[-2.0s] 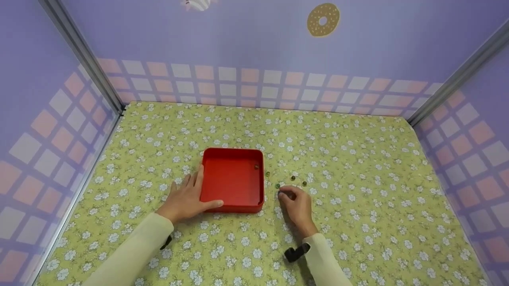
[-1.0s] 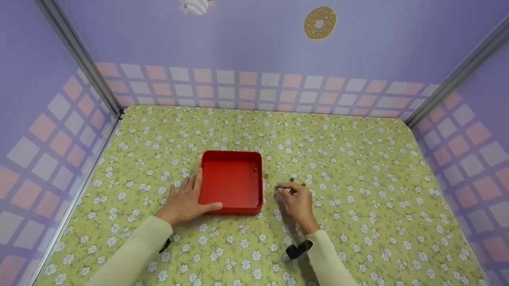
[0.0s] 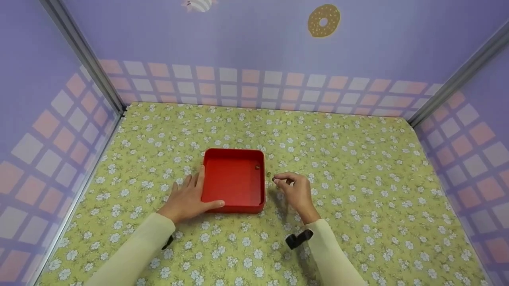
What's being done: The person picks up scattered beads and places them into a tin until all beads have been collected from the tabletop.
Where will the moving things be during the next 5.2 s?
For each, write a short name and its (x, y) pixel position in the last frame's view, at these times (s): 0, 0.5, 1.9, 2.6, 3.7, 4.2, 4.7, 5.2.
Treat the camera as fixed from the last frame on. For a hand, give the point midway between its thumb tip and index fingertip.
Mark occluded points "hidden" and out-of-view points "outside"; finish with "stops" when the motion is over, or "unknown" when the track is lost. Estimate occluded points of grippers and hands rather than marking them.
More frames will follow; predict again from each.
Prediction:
dark blue bead: (273, 180) (267, 176) (262, 171) (250, 185) stops
right hand: (272, 176) (265, 173) (261, 169) (262, 168) (274, 164) (281, 165) (289, 166) (296, 166)

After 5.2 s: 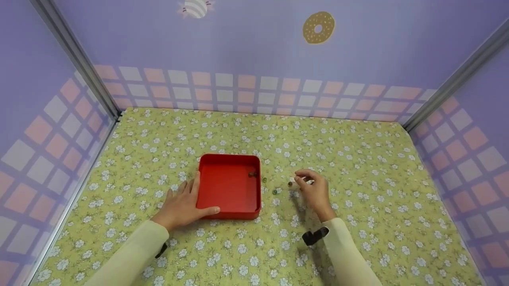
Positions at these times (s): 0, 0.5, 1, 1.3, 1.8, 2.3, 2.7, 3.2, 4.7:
brown bead: (301, 189) (301, 189) (301, 189) (301, 189) (301, 189) (301, 190) (300, 189) (299, 188) (289, 181)
right hand: (292, 172) (296, 174) (299, 178) (299, 180) (300, 182) (298, 184) (296, 185) (296, 183) (287, 177)

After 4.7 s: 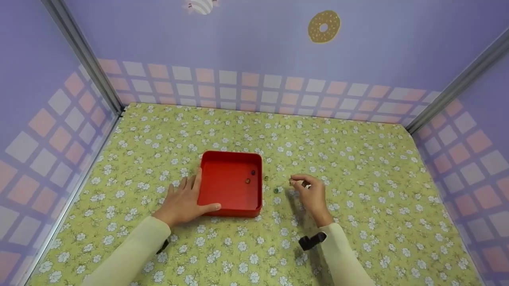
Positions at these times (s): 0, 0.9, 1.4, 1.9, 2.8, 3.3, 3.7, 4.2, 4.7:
brown bead: (290, 180) (282, 178) (276, 177) (272, 178) (268, 176) (264, 175) (262, 177) (258, 166) (258, 166)
right hand: (289, 176) (280, 175) (274, 174) (270, 174) (265, 172) (262, 172) (260, 173) (261, 176) (267, 172)

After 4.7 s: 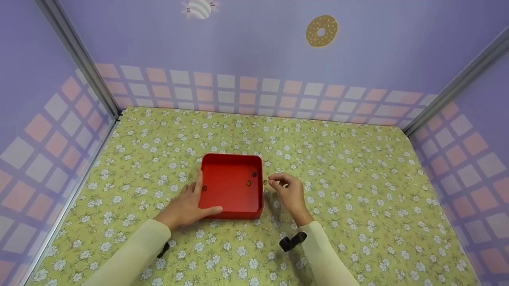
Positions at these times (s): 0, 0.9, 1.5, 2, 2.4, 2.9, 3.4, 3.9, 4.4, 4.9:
right hand: (266, 176) (273, 173) (278, 173) (283, 172) (286, 171) (288, 171) (287, 175) (286, 178) stops

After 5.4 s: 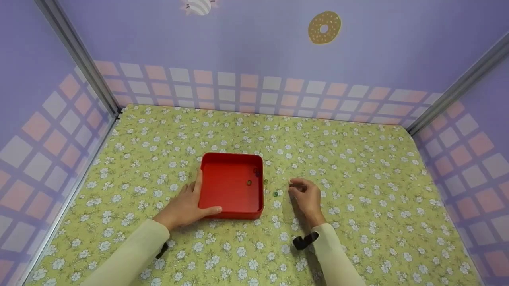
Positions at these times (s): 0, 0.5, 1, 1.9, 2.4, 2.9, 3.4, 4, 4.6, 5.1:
dark red bead: (290, 185) (290, 186) (290, 186) (291, 185) (291, 185) (290, 185) (289, 184) (285, 183) (281, 183) (275, 181)
right hand: (287, 181) (287, 181) (287, 182) (288, 181) (288, 181) (287, 180) (286, 179) (282, 178) (280, 177) (275, 176)

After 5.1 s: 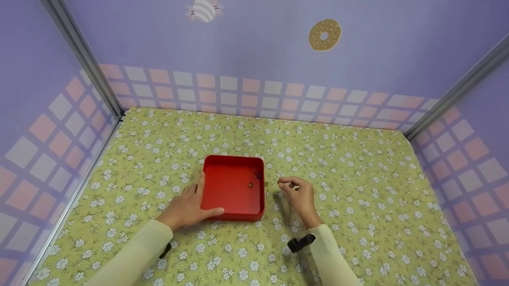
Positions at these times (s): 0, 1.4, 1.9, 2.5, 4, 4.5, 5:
dark red bead: (278, 182) (255, 198) stops
right hand: (276, 178) (272, 183) (279, 182) (280, 184) (276, 190) stops

